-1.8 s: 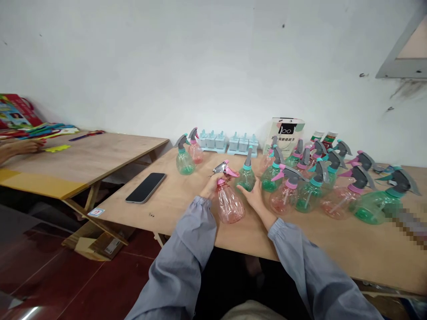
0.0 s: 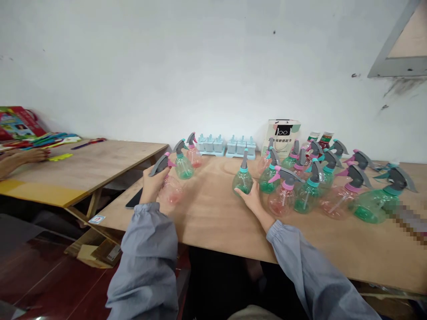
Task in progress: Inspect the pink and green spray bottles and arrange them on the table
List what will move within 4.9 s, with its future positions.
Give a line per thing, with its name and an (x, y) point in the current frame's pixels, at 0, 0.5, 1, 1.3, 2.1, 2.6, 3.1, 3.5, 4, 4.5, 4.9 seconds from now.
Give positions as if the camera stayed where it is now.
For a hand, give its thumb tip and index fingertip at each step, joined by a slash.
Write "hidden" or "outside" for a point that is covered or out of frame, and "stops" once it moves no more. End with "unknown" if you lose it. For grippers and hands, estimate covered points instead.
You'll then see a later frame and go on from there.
green spray bottle: (243, 178) (242, 179) (242, 178) (239, 181) (232, 190) (233, 195) (234, 200) (234, 197) (233, 196) (173, 193) (150, 192)
pink spray bottle: (282, 197) (282, 197) (282, 197) (282, 197) (278, 196) (259, 186) stops
left hand: (170, 168)/(167, 169) (169, 160)/(166, 160) (156, 165)/(129, 161) (245, 175)/(235, 159) (230, 172)/(230, 166) (227, 176)/(229, 173) (230, 179)/(235, 172) (230, 178)/(234, 172) (227, 176)/(230, 173) (178, 174)/(173, 170) (151, 175)/(147, 174)
right hand: (234, 188)/(249, 177) (234, 189)/(249, 177) (234, 189)/(248, 178) (230, 192)/(244, 180) (272, 196)/(285, 185) (250, 185)/(261, 175) (252, 187)/(261, 176) stops

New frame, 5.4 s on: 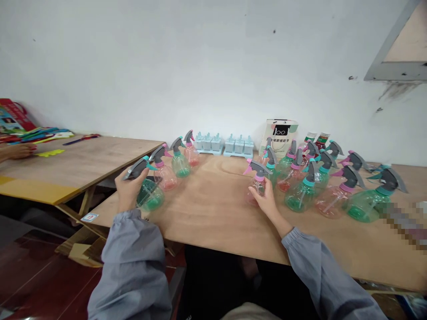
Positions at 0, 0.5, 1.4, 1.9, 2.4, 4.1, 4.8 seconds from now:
pink spray bottle: (257, 187) (254, 188) (243, 196) (244, 204) (242, 203) (212, 171) (212, 158)
right hand: (250, 188)/(259, 177) (249, 189)/(257, 178) (261, 178)/(276, 167) (259, 180)/(274, 168) (258, 180)/(273, 168) (261, 181)/(272, 169) (258, 185)/(268, 173)

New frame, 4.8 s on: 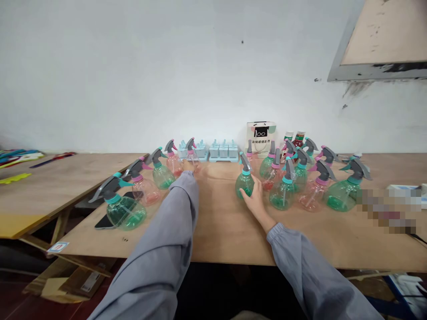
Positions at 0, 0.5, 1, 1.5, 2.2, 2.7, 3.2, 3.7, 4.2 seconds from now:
pink spray bottle: (191, 167) (190, 157) stops
green spray bottle: (245, 181) (239, 184) (221, 193) (213, 195) (212, 202) (213, 205) (216, 205) (216, 203) (194, 185)
pink spray bottle: (250, 158) (250, 158) (250, 158) (249, 162) (247, 175) (249, 179) stops
right hand: (242, 188)/(250, 175) (236, 192)/(244, 178) (226, 199)/(232, 185) (240, 167)/(257, 162) (239, 184)/(254, 173) (241, 189)/(256, 176) stops

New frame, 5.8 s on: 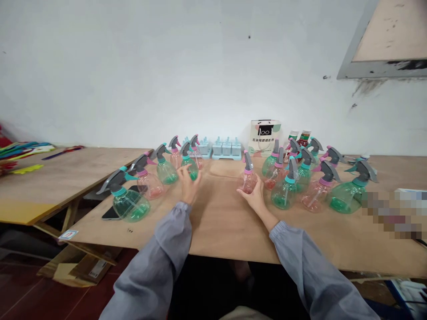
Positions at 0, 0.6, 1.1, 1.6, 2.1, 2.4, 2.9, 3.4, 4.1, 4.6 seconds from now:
pink spray bottle: (248, 179) (234, 184) (226, 186) (218, 199) (221, 200) (222, 200) (221, 204) (176, 185) (175, 181) (174, 178)
green spray bottle: (284, 190) (284, 190) (284, 190) (284, 189) (264, 188) (252, 186) stops
left hand: (202, 169)/(193, 162) (237, 167)/(234, 162) (217, 164)/(219, 166) (216, 169)/(220, 172) (215, 164)/(222, 174) (224, 171)/(226, 175) (226, 174)/(227, 180) (183, 164)/(180, 163) unknown
right hand: (237, 190)/(254, 174) (228, 198)/(240, 179) (225, 207)/(234, 182) (286, 186)/(306, 176) (261, 188)/(272, 176) (249, 186)/(257, 174) stops

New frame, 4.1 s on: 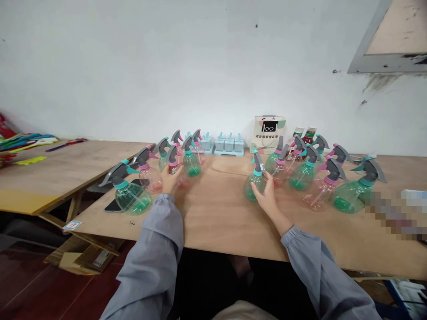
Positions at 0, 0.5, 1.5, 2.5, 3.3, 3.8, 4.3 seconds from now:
green spray bottle: (256, 182) (255, 182) (237, 190) (230, 200) (240, 198) (239, 198) (184, 193)
pink spray bottle: (278, 171) (278, 171) (278, 171) (258, 180) stops
right hand: (253, 183)/(263, 171) (253, 183)/(263, 171) (247, 191)/(254, 174) (248, 185)/(259, 171) stops

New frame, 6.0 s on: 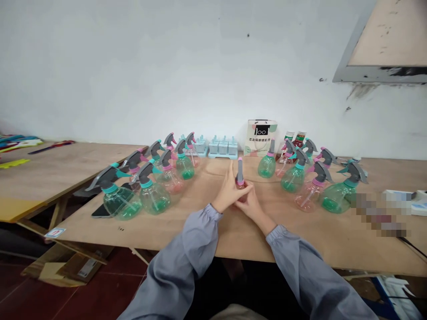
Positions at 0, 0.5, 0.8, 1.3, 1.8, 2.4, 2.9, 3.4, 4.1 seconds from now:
pink spray bottle: (241, 188) (230, 193) (224, 195) (228, 203) (229, 205) (229, 203) (209, 176) (212, 167) (208, 155)
green spray bottle: (268, 164) (268, 164) (267, 164) (268, 161) (266, 163) (260, 172) (256, 174) (253, 177) (242, 182)
left hand: (252, 186)/(239, 162) (234, 176)/(235, 171) (224, 174)/(226, 172) (223, 180)/(225, 177) (225, 181)/(229, 175) (224, 179)/(226, 176) (215, 164)/(215, 158) (218, 172)/(206, 162) (215, 158)/(205, 151)
right hand: (232, 198)/(240, 180) (225, 206)/(233, 184) (261, 169)/(269, 161) (259, 166)/(274, 158) (260, 166)/(273, 161) (254, 177)/(268, 170) (252, 180)/(264, 172) (248, 183)/(260, 175) (239, 189)/(250, 178)

